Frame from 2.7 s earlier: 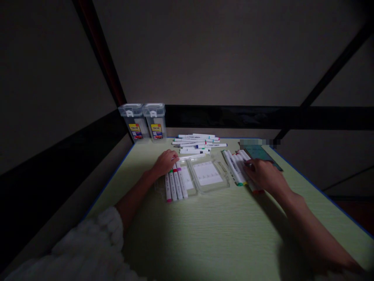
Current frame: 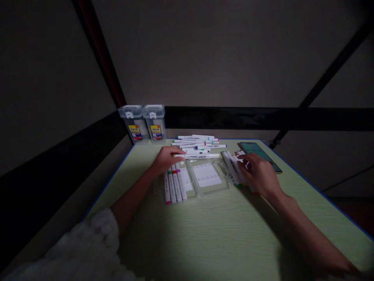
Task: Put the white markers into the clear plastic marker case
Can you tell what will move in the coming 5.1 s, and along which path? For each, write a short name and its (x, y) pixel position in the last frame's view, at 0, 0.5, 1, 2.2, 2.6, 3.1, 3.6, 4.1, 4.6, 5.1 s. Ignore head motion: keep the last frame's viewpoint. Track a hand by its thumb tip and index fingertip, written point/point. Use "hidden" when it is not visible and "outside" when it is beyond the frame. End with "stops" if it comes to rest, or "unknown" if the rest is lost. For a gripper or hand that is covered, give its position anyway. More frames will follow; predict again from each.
white marker with yellow ends: (198, 156) (200, 162) (201, 165) (200, 164) (195, 167) (191, 174) (187, 179) stops
left hand: (184, 159)/(186, 154) (187, 161)/(190, 158) (189, 163)/(193, 161) (185, 156)/(184, 152) (185, 157)/(184, 153) (184, 157)/(185, 156) (183, 161)/(184, 161) (182, 158)/(182, 157) stops
right hand: (240, 163)/(236, 158) (226, 170)/(222, 160) (224, 173)/(219, 169) (218, 178)/(213, 172) (209, 188)/(202, 178) (197, 201)/(191, 191) (193, 205)/(186, 195) (190, 201)/(184, 190) stops

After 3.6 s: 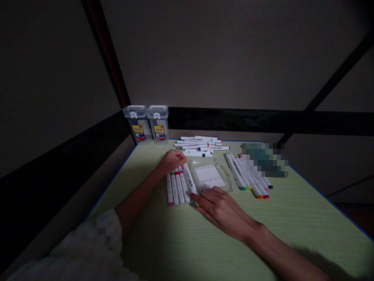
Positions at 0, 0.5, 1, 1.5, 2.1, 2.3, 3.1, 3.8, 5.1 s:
right hand: (196, 207)/(189, 197) (192, 203)/(187, 192) (192, 203)/(186, 188) stops

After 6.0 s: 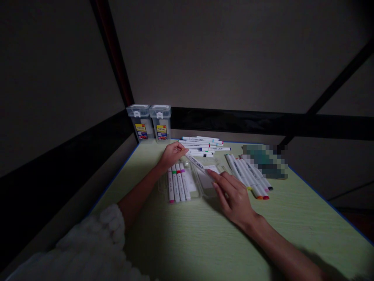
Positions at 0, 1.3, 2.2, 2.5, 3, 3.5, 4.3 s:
white marker with yellow ends: (199, 165) (233, 162) (224, 157) (224, 157) (229, 161) (231, 159) (225, 160)
left hand: (190, 150)/(185, 151) (210, 173)/(207, 174) (222, 185)/(216, 185) (223, 185)/(218, 187) (223, 193)/(218, 189) (226, 193)/(219, 188) (219, 184)/(217, 180)
right hand: (214, 185)/(205, 172) (251, 159)/(257, 145) (221, 175)/(232, 151) (221, 176)/(228, 153) (218, 175)/(223, 176) (220, 173)/(221, 181) (223, 173)/(232, 182)

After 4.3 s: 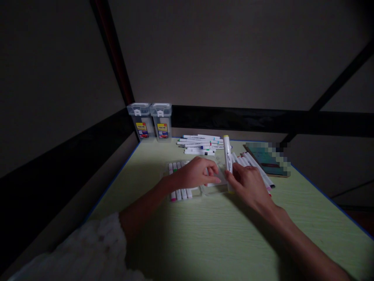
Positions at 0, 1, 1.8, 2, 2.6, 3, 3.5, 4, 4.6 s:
white marker with yellow ends: (228, 158) (247, 169) stops
left hand: (221, 183)/(219, 178) (209, 176)/(209, 172) (207, 176)/(207, 171) (206, 174)/(205, 170) (203, 173)/(202, 170) (198, 168)/(197, 166) (182, 159)/(182, 159) (179, 160)/(179, 163) (193, 157)/(193, 151)
right hand: (225, 171)/(234, 180) (249, 173)/(256, 180) (249, 174)/(257, 184) (249, 174)/(258, 184) (251, 172)/(261, 182) (242, 170)/(248, 176) (214, 180)/(218, 185) (217, 183)/(220, 189) (213, 184)/(216, 190)

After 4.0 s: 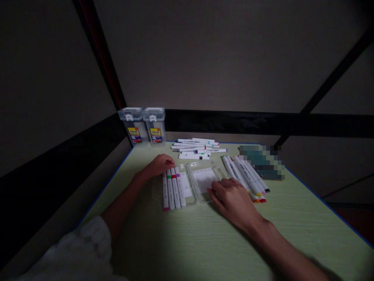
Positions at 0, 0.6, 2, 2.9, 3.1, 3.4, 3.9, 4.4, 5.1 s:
left hand: (173, 166)/(174, 169) (187, 162)/(188, 155) (186, 156)/(187, 153) (184, 159)/(186, 160) (180, 159)/(181, 159) (177, 160)/(178, 159) (176, 159)/(175, 159) (175, 159)/(173, 160) (216, 159)/(212, 156)
right hand: (211, 189)/(214, 195) (207, 191)/(210, 197) (206, 192)/(209, 197) (207, 193)/(209, 198) (207, 193)/(209, 198) (207, 193)/(210, 198) (207, 193)/(209, 198) (206, 194)/(210, 199) (204, 195)/(208, 200)

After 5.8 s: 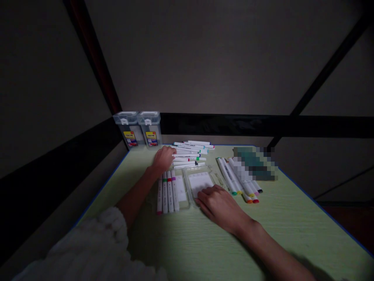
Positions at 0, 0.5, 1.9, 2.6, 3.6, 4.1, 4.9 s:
white marker with black band: (189, 164) (189, 165) (188, 168) (180, 164) (174, 161) (174, 157) (197, 171)
left hand: (174, 157)/(176, 155) (172, 166)/(173, 168) (175, 169)/(175, 171) (167, 165)/(166, 164) (160, 163)/(160, 162) (161, 163)/(160, 163) (191, 193)/(187, 188)
right hand: (198, 199)/(202, 205) (197, 201)/(201, 207) (196, 207)/(203, 214) (197, 206)/(203, 213) (200, 197)/(203, 203) (198, 201)/(191, 182) (196, 203)/(188, 180)

